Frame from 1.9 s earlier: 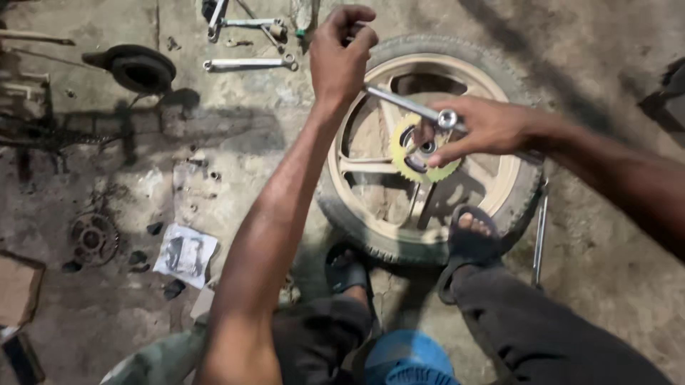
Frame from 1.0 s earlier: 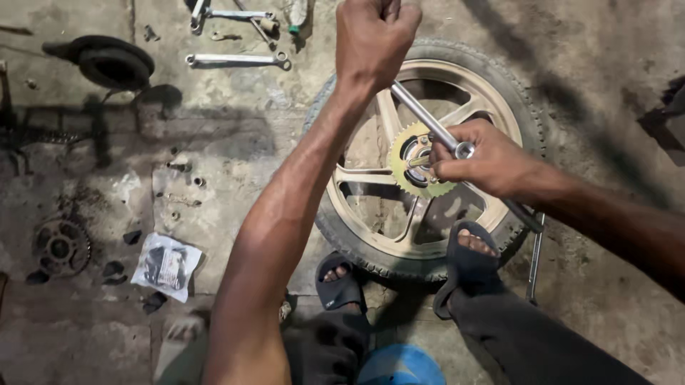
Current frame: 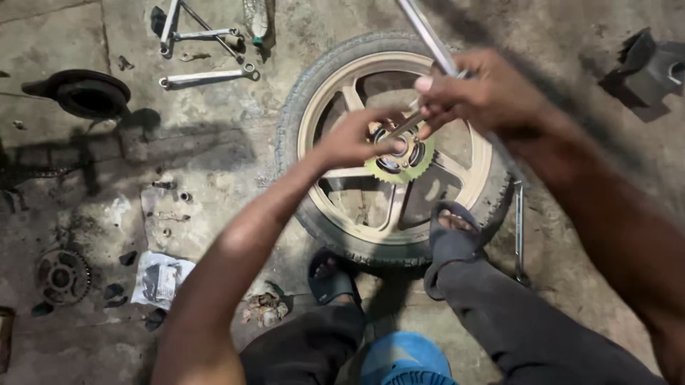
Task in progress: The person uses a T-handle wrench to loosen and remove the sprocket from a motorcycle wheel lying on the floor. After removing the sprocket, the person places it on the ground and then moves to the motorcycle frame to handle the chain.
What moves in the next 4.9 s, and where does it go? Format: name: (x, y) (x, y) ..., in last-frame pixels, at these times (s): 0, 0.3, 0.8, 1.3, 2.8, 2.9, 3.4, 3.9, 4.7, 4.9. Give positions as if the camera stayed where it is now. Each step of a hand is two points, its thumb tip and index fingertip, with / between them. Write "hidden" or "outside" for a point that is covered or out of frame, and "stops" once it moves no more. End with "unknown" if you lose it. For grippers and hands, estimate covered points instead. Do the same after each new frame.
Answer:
steel T-handle socket wrench: (458, 81) (471, 86) (465, 97) (475, 100) (456, 78) (458, 75) (459, 93) (460, 94) (454, 116) (452, 114)
left hand: (400, 140)/(404, 104) (429, 131)/(438, 113) (431, 132)/(438, 121) (447, 127)/(454, 114) (457, 106)/(452, 105) (460, 103)/(458, 96) (461, 110)/(453, 100) (454, 77)/(464, 98) (420, 102)/(438, 117) (371, 94)/(389, 97)
right hand: (418, 94)/(423, 108) (436, 95)/(440, 109) (438, 99)/(443, 120) (531, 56)/(497, 87) (475, 5)/(457, 15) (521, 24)/(499, 22) (563, 54)/(523, 55) (513, 104)/(517, 93) (530, 108)/(530, 110) (531, 108)/(533, 115)

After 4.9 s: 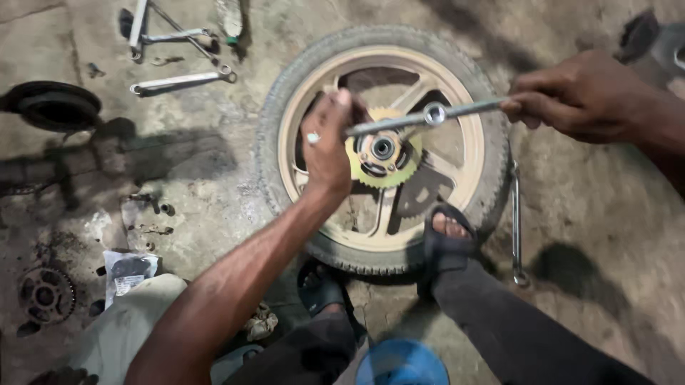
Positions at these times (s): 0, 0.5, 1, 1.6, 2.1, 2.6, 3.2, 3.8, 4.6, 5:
steel T-handle socket wrench: (433, 115) (451, 104) (464, 129) (434, 91) (410, 88) (412, 79) (435, 75) (433, 81) (428, 103) (424, 106)
left hand: (347, 99)/(367, 101) outside (406, 46)/(401, 15) (372, 175)/(365, 162) (252, 52)/(241, 43) (292, 55)/(284, 61) (339, 60)/(333, 63) (325, 55)/(321, 52) outside/(307, 36) outside/(306, 21)
right hand: (515, 105)/(518, 112) (417, 196)/(409, 203) (446, 159)/(442, 92) (434, 133)/(450, 64) (383, 111)/(443, 96) (453, 87)/(493, 56) (450, 76)/(470, 69) (483, 82)/(516, 70) (463, 120)/(509, 137) (464, 120)/(499, 142)

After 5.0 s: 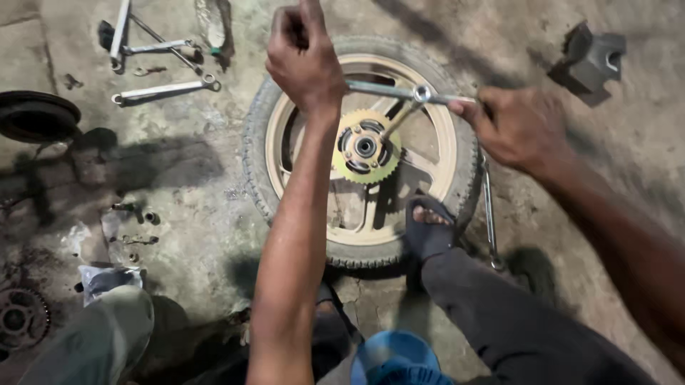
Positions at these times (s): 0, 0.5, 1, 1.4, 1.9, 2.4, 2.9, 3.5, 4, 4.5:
steel T-handle socket wrench: (421, 96) (429, 100) (469, 101) (476, 104) (480, 102) (476, 74) (484, 96) (480, 101) (460, 87) (462, 97)
left hand: outside/(317, 28) (424, 80)/(391, 101) (456, 78)/(434, 77) (469, 76)/(446, 76) (478, 76)/(444, 91) unknown
right hand: (455, 108)/(488, 128) (457, 110)/(482, 129) (487, 115)/(521, 140) (495, 120)/(523, 147) (500, 117)/(521, 140) (502, 92)/(524, 118) (505, 115)/(532, 140) (502, 123)/(523, 147) (481, 110)/(509, 138) (450, 106)/(458, 95)

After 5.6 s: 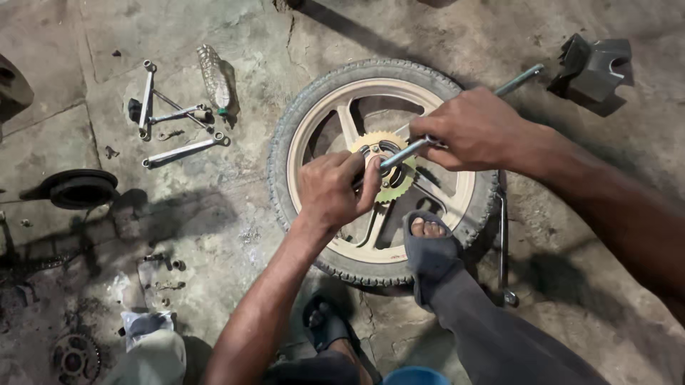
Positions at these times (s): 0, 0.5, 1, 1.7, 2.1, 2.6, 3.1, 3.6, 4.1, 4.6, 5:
steel T-handle socket wrench: (439, 137) (410, 111) (417, 107) (400, 126) (409, 118) (420, 122) (422, 131) (423, 133) (422, 135) (413, 132) (401, 116)
left hand: (375, 160)/(361, 175) (375, 173)/(373, 191) (378, 171)/(378, 178) (325, 136)/(320, 134) (327, 128)/(320, 125) (329, 123)/(322, 126) (318, 123)/(306, 127) (310, 129)/(301, 135) (309, 111)/(302, 123) (328, 80)/(319, 80) (301, 111)/(298, 86)
right hand: (423, 151)/(425, 136) (383, 141)/(402, 126) (387, 124)/(408, 125) (391, 160)/(400, 117) (434, 119)/(461, 86) (449, 132)/(483, 107) (449, 143)/(494, 122) (447, 147)/(489, 125) (440, 148)/(482, 130) (427, 146)/(467, 145) (394, 128)/(400, 118)

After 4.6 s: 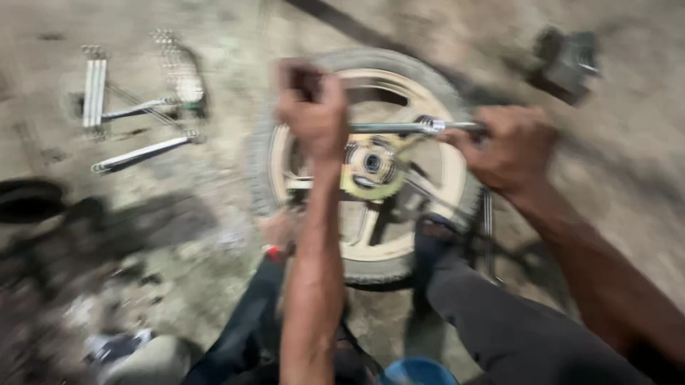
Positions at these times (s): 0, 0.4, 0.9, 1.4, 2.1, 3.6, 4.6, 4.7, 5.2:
steel T-handle socket wrench: (426, 127) (411, 109) (386, 123) (374, 150) (390, 119) (387, 123) (402, 172) (392, 171) (377, 141)
left hand: (327, 70)/(318, 71) (307, 109)/(296, 79) (366, 161)/(362, 141) (278, 147)/(284, 134) (359, 163)/(354, 154) (331, 165)/(326, 162) (255, 261)/(233, 239) (248, 255)/(227, 230) (248, 182)/(245, 160)
right hand: (437, 141)/(479, 137) (403, 123)/(410, 111) (364, 147)/(370, 133) (353, 186)/(356, 159) (373, 177)/(369, 132) (409, 112)/(413, 60) (413, 180)/(450, 132) (411, 180)/(449, 129) (390, 173)/(394, 121)

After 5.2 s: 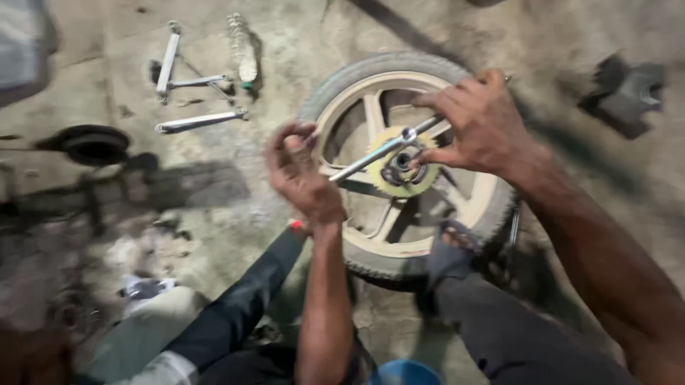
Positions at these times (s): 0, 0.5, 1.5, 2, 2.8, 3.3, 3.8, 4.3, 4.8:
steel T-handle socket wrench: (408, 137) (437, 115) (437, 90) (439, 103) (438, 111) (432, 107) (428, 97) (422, 86) (457, 102)
left hand: (295, 150)/(294, 133) (352, 125)/(354, 104) (382, 111)/(386, 85) (365, 110)/(364, 92) (371, 109)/(372, 101) (365, 93)/(363, 70) (360, 66)/(368, 43) (357, 59)/(353, 27) (423, 160)/(414, 134)
right hand: (414, 170)/(426, 125) (428, 129)/(429, 112) (432, 107)/(439, 89) (460, 101)/(481, 80) (449, 117)/(484, 101) (447, 117)/(489, 108) (439, 105)/(477, 107) (406, 114)/(430, 70) (448, 119)/(458, 99)

